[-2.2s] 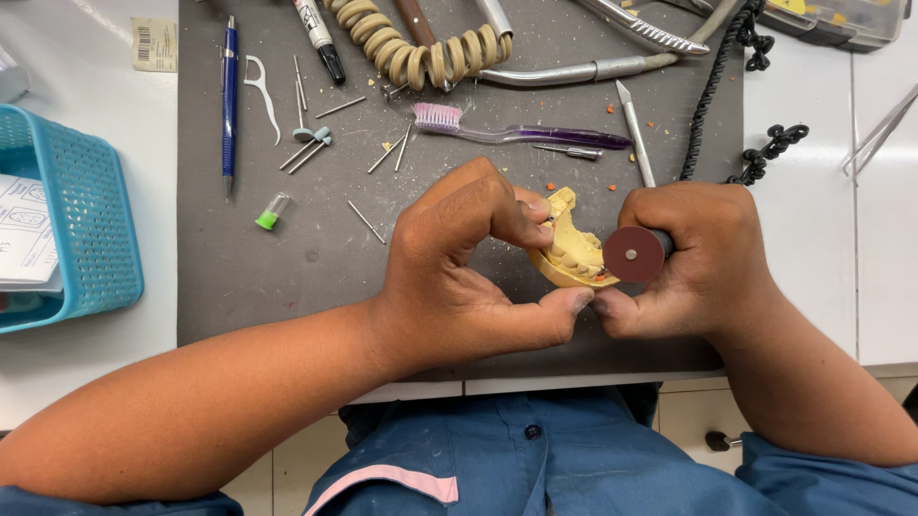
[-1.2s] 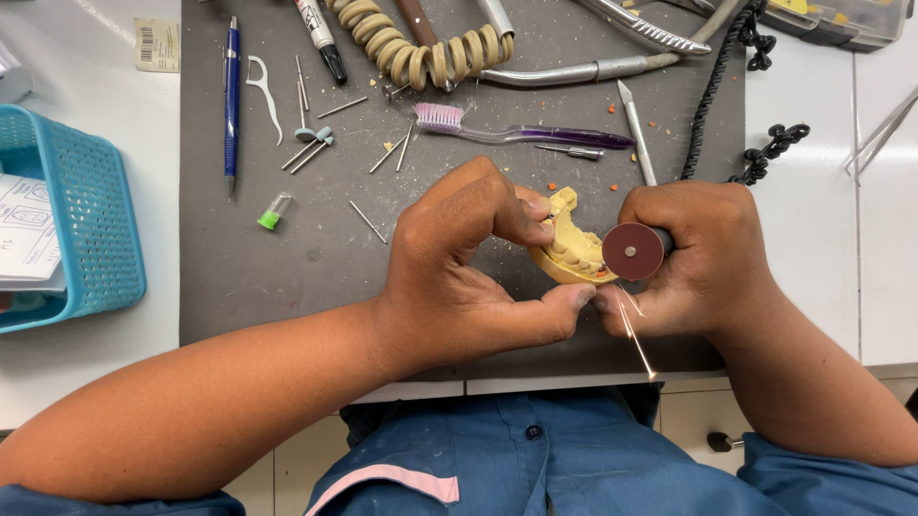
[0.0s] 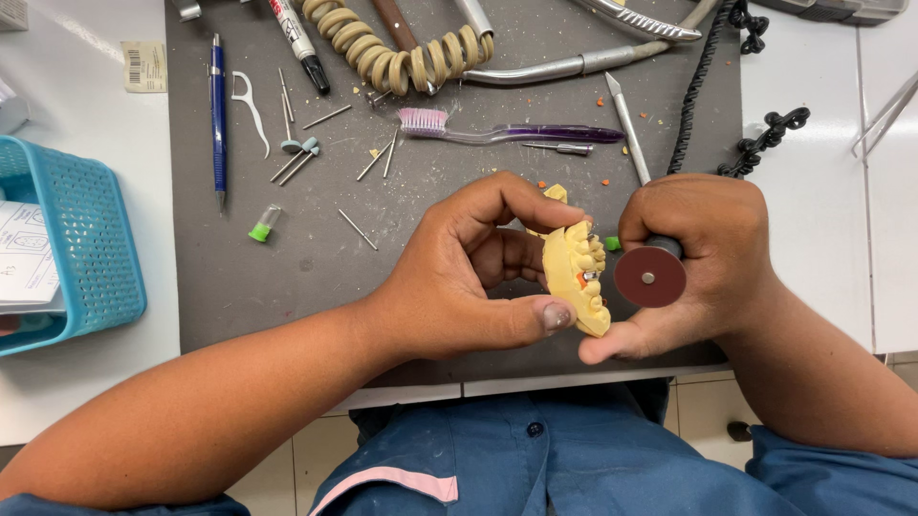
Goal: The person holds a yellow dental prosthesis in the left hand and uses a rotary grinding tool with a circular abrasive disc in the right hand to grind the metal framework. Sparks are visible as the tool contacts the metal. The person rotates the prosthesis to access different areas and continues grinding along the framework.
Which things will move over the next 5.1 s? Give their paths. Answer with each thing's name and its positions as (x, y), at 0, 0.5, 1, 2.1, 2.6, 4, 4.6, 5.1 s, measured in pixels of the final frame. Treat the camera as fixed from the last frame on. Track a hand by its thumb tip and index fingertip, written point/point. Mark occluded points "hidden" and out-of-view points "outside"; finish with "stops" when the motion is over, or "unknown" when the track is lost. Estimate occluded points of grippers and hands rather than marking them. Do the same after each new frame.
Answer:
yellow dental model with metal framework: (575, 275) (574, 283) (572, 288) (566, 295) (564, 293) (560, 254) (549, 215) (548, 193)
rotary grinding tool with abrasive disc: (651, 268) (641, 276) (637, 280) (635, 282) (634, 282) (640, 244) (651, 178) (664, 191)
left hand: (560, 312)/(572, 226) (558, 320)/(578, 239) (555, 323)/(576, 242) (550, 331)/(576, 242) (547, 329)/(571, 241) (549, 294)/(560, 198) (524, 238)/(545, 166) (517, 214)/(535, 146)
right hand: (584, 357)/(652, 259) (578, 361)/(642, 263) (572, 361)/(639, 269) (566, 362)/(632, 273) (564, 359)/(630, 270) (563, 328)/(644, 256) (585, 206)/(616, 199) (593, 205)/(627, 203)

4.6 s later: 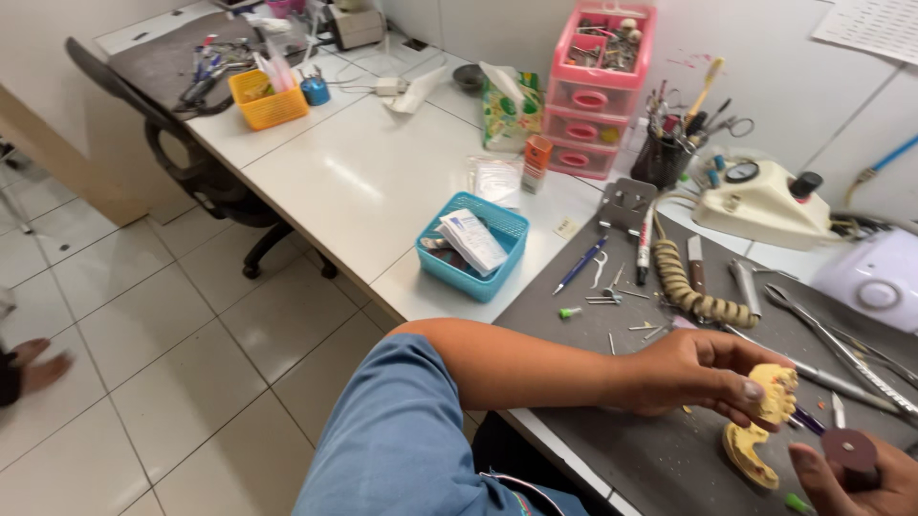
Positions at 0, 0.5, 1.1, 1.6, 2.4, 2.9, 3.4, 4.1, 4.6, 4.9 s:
yellow dental model with metal framework: (772, 393) (774, 385) (790, 408) (779, 396) (771, 402) (769, 405) stops
rotary grinding tool with abrasive disc: (851, 457) (861, 450) (876, 439) (822, 419) (819, 438) (809, 441) stops
left hand: (753, 388)/(779, 372) (752, 378)/(776, 363) (771, 404)/(799, 383) (764, 400)/(787, 376) (753, 412)/(787, 380) (756, 414)/(787, 387) stops
right hand: (784, 441)/(812, 459) (800, 419)/(826, 442) (800, 453)/(878, 462) (752, 436)/(834, 430) (744, 448)/(820, 436) (742, 450)/(817, 437) (739, 450)/(812, 437) (737, 449)/(809, 436) stops

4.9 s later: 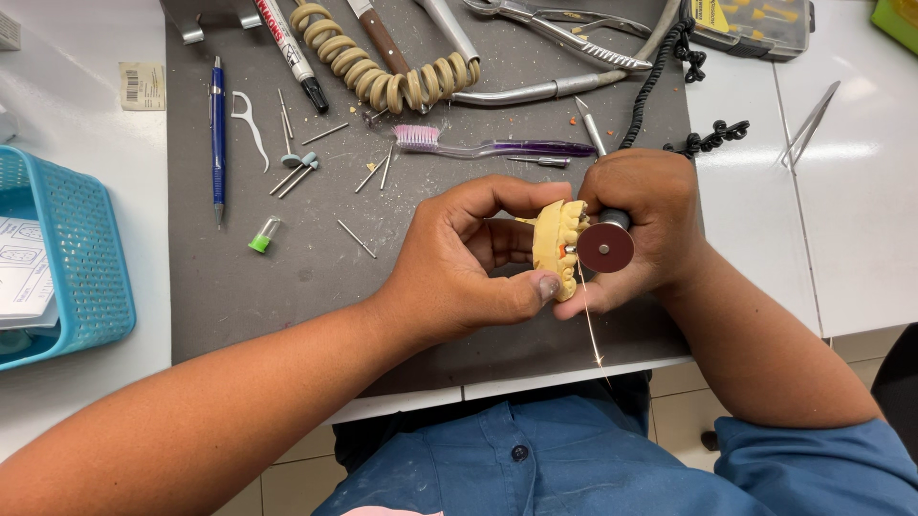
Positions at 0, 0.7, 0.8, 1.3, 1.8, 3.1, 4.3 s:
right hand: (552, 311)/(599, 224) (552, 313)/(601, 229) (553, 312)/(599, 229) (550, 314)/(599, 227) (549, 313)/(599, 231) (548, 313)/(597, 230) (544, 285)/(601, 226)

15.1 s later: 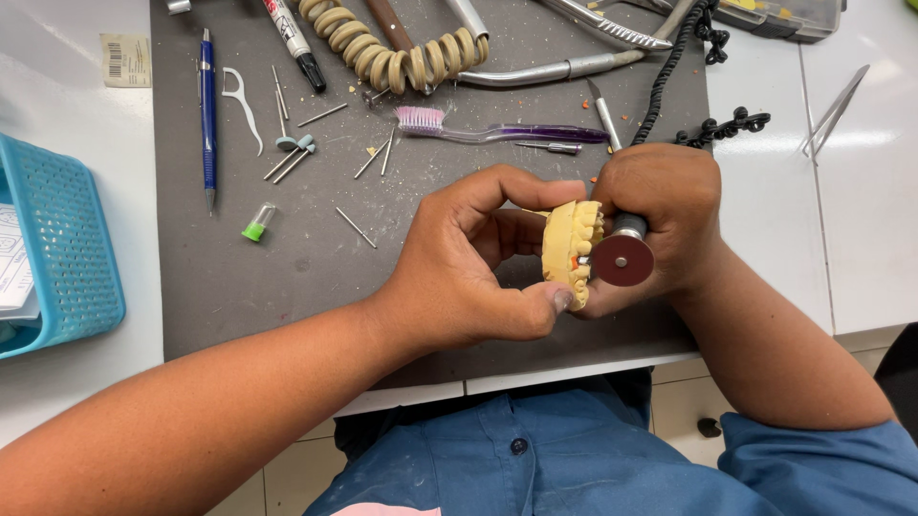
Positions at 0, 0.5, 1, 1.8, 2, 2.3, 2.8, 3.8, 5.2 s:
yellow dental model with metal framework: (568, 251) (570, 251) (570, 252) (570, 252) (569, 252) (570, 253) (570, 254) (575, 243) (570, 219)
rotary grinding tool with abrasive disc: (622, 252) (623, 254) (624, 255) (623, 256) (624, 255) (623, 256) (624, 258) (655, 246) (617, 236)
left hand: (560, 295)/(573, 205) (561, 294)/(574, 203) (561, 296)/(574, 205) (561, 296)/(576, 205) (561, 297)/(573, 205) (561, 298)/(574, 204) (562, 300)/(575, 204) (585, 291)/(534, 209) (574, 275)/(525, 219)
right hand: (551, 274)/(618, 223) (551, 272)/(620, 224) (553, 273)/(617, 226) (554, 280)/(619, 224) (554, 280)/(619, 224) (551, 286)/(613, 226) (555, 268)/(622, 227) (592, 285)/(653, 227) (583, 268)/(643, 225)

